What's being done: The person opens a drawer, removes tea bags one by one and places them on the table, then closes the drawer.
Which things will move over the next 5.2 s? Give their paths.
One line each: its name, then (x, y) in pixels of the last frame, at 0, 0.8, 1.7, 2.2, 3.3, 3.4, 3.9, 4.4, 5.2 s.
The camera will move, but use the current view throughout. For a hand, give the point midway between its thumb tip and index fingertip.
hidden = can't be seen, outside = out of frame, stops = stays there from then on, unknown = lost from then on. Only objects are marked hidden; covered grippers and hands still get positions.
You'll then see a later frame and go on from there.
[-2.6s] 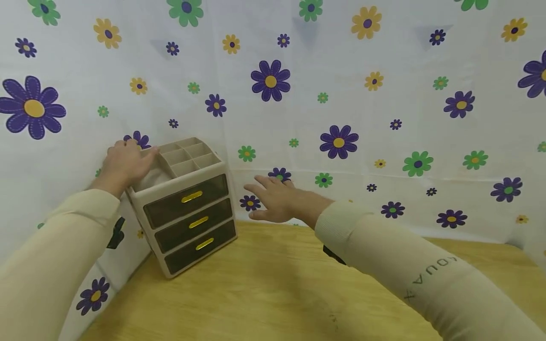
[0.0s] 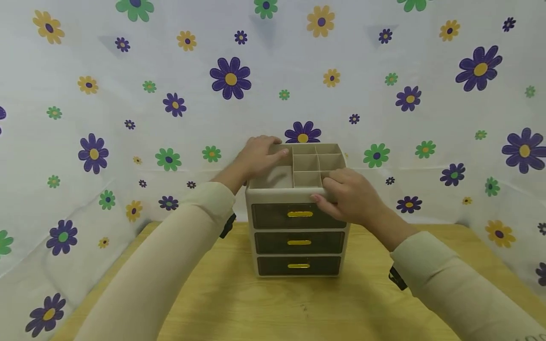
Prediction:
beige three-drawer organizer: (298, 210) (321, 203) (322, 193) stops
translucent gray drawer with gold handle: (299, 212) (299, 212) (299, 212) (299, 212) (299, 212) (299, 212) (299, 212) (324, 192) (325, 194)
left hand: (275, 148) (298, 140) (299, 134) (298, 134) (279, 172) stops
right hand: (311, 196) (332, 192) (332, 182) (330, 180) (329, 180) (330, 180) (332, 174) (318, 191) (320, 193)

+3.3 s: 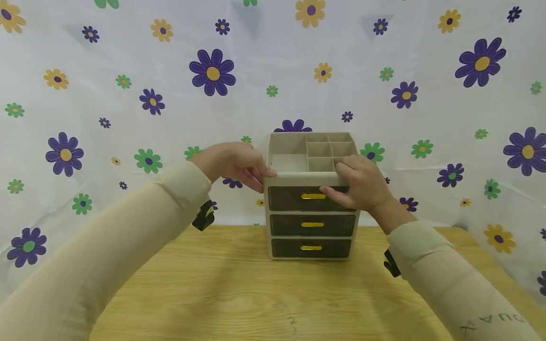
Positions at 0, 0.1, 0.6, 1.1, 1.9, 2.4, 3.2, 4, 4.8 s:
translucent gray drawer with gold handle: (312, 195) (312, 195) (312, 195) (313, 197) (313, 201) (313, 204) (314, 211) (314, 222) (318, 228)
right hand: (320, 184) (320, 183) (322, 176) (307, 195) (308, 198) (310, 203) (308, 211) (309, 227) (332, 202)

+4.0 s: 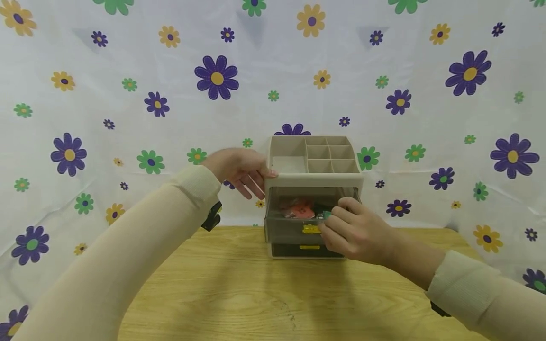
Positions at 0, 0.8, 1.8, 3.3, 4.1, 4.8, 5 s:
green and black tea bag: (323, 213) (323, 213) (326, 220) (346, 188) (390, 166) (384, 203) (380, 211)
right hand: (310, 225) (332, 202) (313, 220) (338, 180) (382, 162) (377, 196) (374, 204)

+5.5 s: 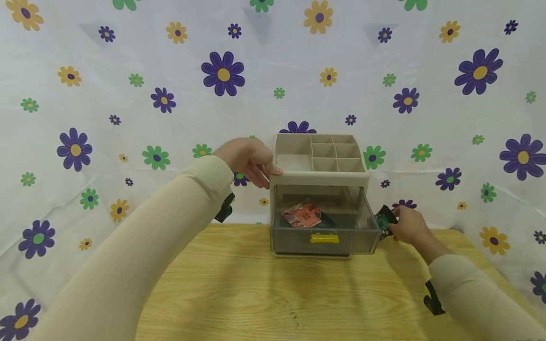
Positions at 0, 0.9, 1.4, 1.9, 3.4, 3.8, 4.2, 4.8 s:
green and black tea bag: (385, 222) (383, 237) stops
red and black tea bag: (305, 216) (305, 216) (305, 216) (305, 216) (308, 218) (307, 217) (311, 207) (349, 166)
right hand: (376, 218) (378, 237) (381, 228) (372, 172) (295, 220) (300, 212) (305, 209) (337, 169)

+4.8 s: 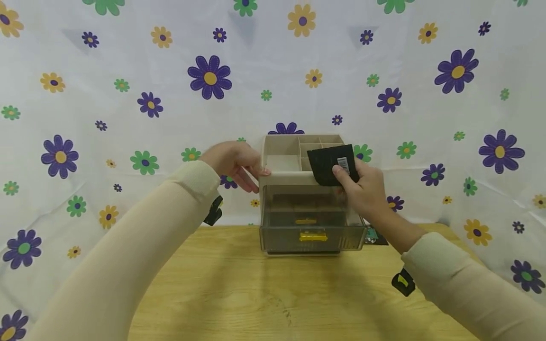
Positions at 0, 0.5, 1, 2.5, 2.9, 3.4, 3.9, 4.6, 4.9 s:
red and black tea bag: (333, 165) (389, 155) (399, 183) (396, 233) (401, 231) stops
right hand: (324, 168) (374, 159) (386, 190) (393, 235) (391, 225) (347, 179) (285, 231) stops

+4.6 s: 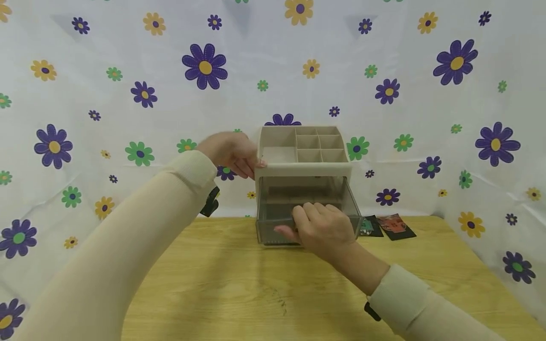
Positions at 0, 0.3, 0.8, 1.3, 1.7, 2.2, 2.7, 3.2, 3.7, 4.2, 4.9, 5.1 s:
translucent gray drawer with gold handle: (306, 217) (306, 216) (304, 202) (303, 196) (302, 194) (302, 193) (302, 191) (301, 185) stops
left hand: (255, 167) (256, 166) (255, 167) (256, 166) (255, 166) (256, 168) (256, 166) (256, 167) (246, 184) (257, 188) stops
right hand: (282, 224) (282, 221) (279, 200) (279, 195) (279, 193) (283, 176) (289, 173) (289, 173) (290, 174) (291, 174) (293, 210) (292, 211)

